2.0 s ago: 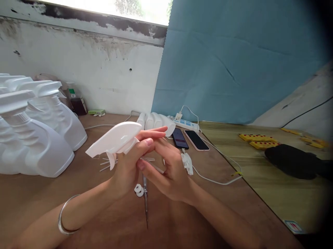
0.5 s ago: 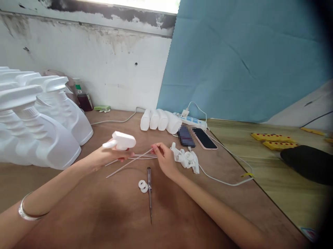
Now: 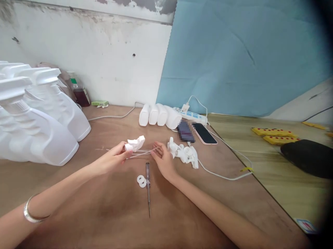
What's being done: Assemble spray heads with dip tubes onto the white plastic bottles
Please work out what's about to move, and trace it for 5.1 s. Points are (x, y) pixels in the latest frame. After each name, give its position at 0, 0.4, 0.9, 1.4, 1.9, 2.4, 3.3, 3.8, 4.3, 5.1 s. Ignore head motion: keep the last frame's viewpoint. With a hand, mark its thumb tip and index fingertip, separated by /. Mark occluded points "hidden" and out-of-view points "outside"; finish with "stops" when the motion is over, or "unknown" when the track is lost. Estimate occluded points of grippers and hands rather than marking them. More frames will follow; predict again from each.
white trigger spray head: (135, 145) (133, 154) (146, 156) (153, 162) (152, 163) (151, 159) (152, 161) (154, 163) (152, 160) (150, 158)
clear-handled screwdriver: (148, 187) (148, 187) (171, 170) (173, 143) (161, 151) (152, 161) (165, 142) (164, 145) (166, 141) (163, 141)
thin white dip tube: (139, 154) (135, 156) (129, 158) (123, 160) stops
left hand: (133, 150)/(131, 152) (133, 154)/(132, 153) (150, 158)/(146, 155) (157, 168)/(152, 163) (154, 167)/(153, 165) (152, 164)/(149, 166) (155, 167)/(156, 162) (155, 168)/(159, 161) (154, 165)/(156, 160) (151, 162)/(153, 159)
right hand: (152, 151)/(154, 143) (150, 168)/(148, 165) (168, 161)/(169, 149) (176, 148)/(181, 140) (163, 153)/(162, 157) (152, 163)/(151, 172) (164, 144)/(169, 138) (164, 149)/(165, 144) (164, 144)/(169, 137) (160, 141)/(167, 134)

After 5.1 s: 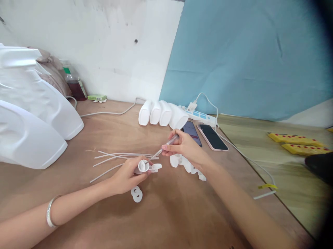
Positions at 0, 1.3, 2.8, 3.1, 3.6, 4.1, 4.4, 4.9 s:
white trigger spray head: (147, 167) (147, 168) (165, 141) (167, 144) (168, 148) stops
clear-handled screwdriver: (165, 147) (160, 149) (218, 230) (201, 219) (210, 229) stops
white ring gasket: (143, 166) (143, 168) (135, 189) stops
bunch of white dip tubes: (124, 156) (124, 156) (124, 156) (124, 156) (111, 159) (131, 155) (124, 156) (124, 156)
left hand: (149, 171)/(152, 167) (148, 173)/(152, 169) (167, 147)/(165, 144) (171, 151)/(167, 144) (146, 150)/(147, 139) (121, 157)/(125, 153) (67, 122)/(58, 98) outside
right hand: (160, 146)/(170, 138) (155, 151)/(166, 142) (198, 201)/(200, 201) (189, 195)/(178, 192) (183, 189)/(168, 186) (170, 188)/(162, 185) (167, 192)/(163, 188) (159, 192)/(152, 188)

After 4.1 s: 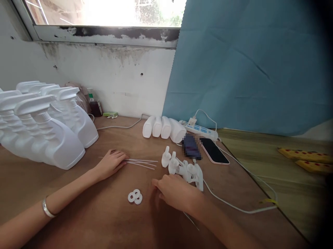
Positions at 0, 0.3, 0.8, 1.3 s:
white trigger spray head: (35, 106) (35, 106) (32, 110) (15, 61)
white plastic bottle: (60, 144) (60, 144) (49, 147) (109, 149)
left hand: (126, 163)/(130, 160) (94, 133)/(92, 119) (52, 112)/(39, 97) (37, 74)/(6, 53)
right hand: (165, 192)/(159, 189) (162, 194)/(159, 191) (154, 191)/(149, 187) (143, 172)/(142, 147)

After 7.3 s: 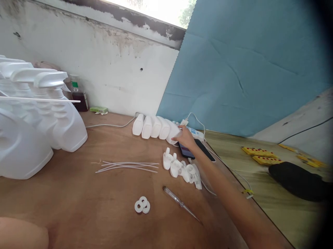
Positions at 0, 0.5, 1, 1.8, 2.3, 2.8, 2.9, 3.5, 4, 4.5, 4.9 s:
white trigger spray head: hidden hidden (99, 89) (146, 122) (142, 130) (138, 136) (138, 137) (146, 181) (148, 181) (147, 182) (147, 183)
clear-handled screwdriver: (180, 203) (180, 203) (180, 203) (180, 203) (180, 203) (180, 203) (180, 203) (180, 203) (189, 173) (167, 178) (162, 195)
thin white dip tube: hidden hidden (157, 168) (194, 204) (100, 160) (133, 159) stops
right hand: (173, 138)/(178, 127) (174, 138)/(175, 124) (174, 138)/(165, 136) (159, 151)/(164, 171) (106, 162)/(109, 166) (131, 162)/(128, 151) (146, 165)/(146, 151) (167, 190)/(164, 179) (190, 177)/(193, 171) (172, 184)/(170, 175) (163, 197)/(159, 210)

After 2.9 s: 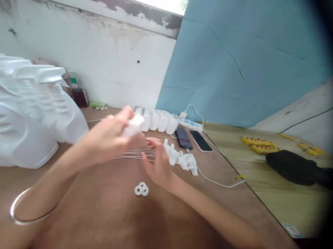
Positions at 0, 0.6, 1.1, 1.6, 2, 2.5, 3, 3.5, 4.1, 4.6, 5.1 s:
white trigger spray head: (133, 126) (145, 167) (146, 167) (145, 169) (145, 169) (144, 168) (146, 172) (146, 172) (144, 170) (143, 167) (142, 162)
clear-handled screwdriver: (176, 183) (176, 183) (180, 157) (161, 162) (157, 177) (165, 155) (163, 153) (163, 153) (161, 155) (158, 160) (154, 170)
white ring gasket: hidden hidden hidden hidden hidden hidden (147, 175) (148, 175) (146, 172) (148, 178) (140, 190)
left hand: (140, 135)/(134, 137) (148, 174)/(137, 171) (146, 171)/(148, 164) (146, 172)/(146, 166) (146, 173)/(146, 165) (146, 172)/(146, 166) (146, 176)/(146, 169) (147, 175)/(148, 167) (145, 175)/(147, 167) (145, 171)/(145, 164) (142, 167)/(144, 159)
right hand: (143, 153)/(142, 139) (163, 175)/(161, 166) (182, 160)/(183, 155) (166, 167)/(163, 158) (158, 179)/(154, 189) (162, 156)/(169, 154) (160, 153)/(170, 149) (159, 150)/(167, 146) (159, 151)/(166, 148) (158, 154)/(164, 151) (152, 170)/(157, 164)

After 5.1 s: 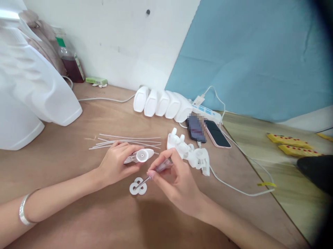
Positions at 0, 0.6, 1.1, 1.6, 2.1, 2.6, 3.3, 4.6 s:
white trigger spray head: (141, 156) (156, 134) (171, 134) (173, 142) (175, 143) stops
clear-handled screwdriver: (155, 172) (186, 204) (188, 213) (187, 213) (187, 211) stops
bunch of white dip tubes: (126, 141) (126, 141) (126, 141) (126, 141) (126, 141) (126, 141) (120, 150) (107, 155)
left hand: (140, 162)/(144, 152) (159, 135)/(153, 131) (174, 134)/(169, 130) (174, 141)/(173, 140) (180, 144)/(176, 140) (167, 147)/(163, 128) (131, 154)/(131, 147) (147, 149)/(150, 134)
right hand: (153, 171)/(161, 164) (179, 178)/(177, 170) (178, 184)/(177, 176) (178, 185)/(177, 176) (177, 185)/(176, 176) (178, 186)/(177, 176) (176, 183)/(175, 175) (175, 183)/(174, 176)

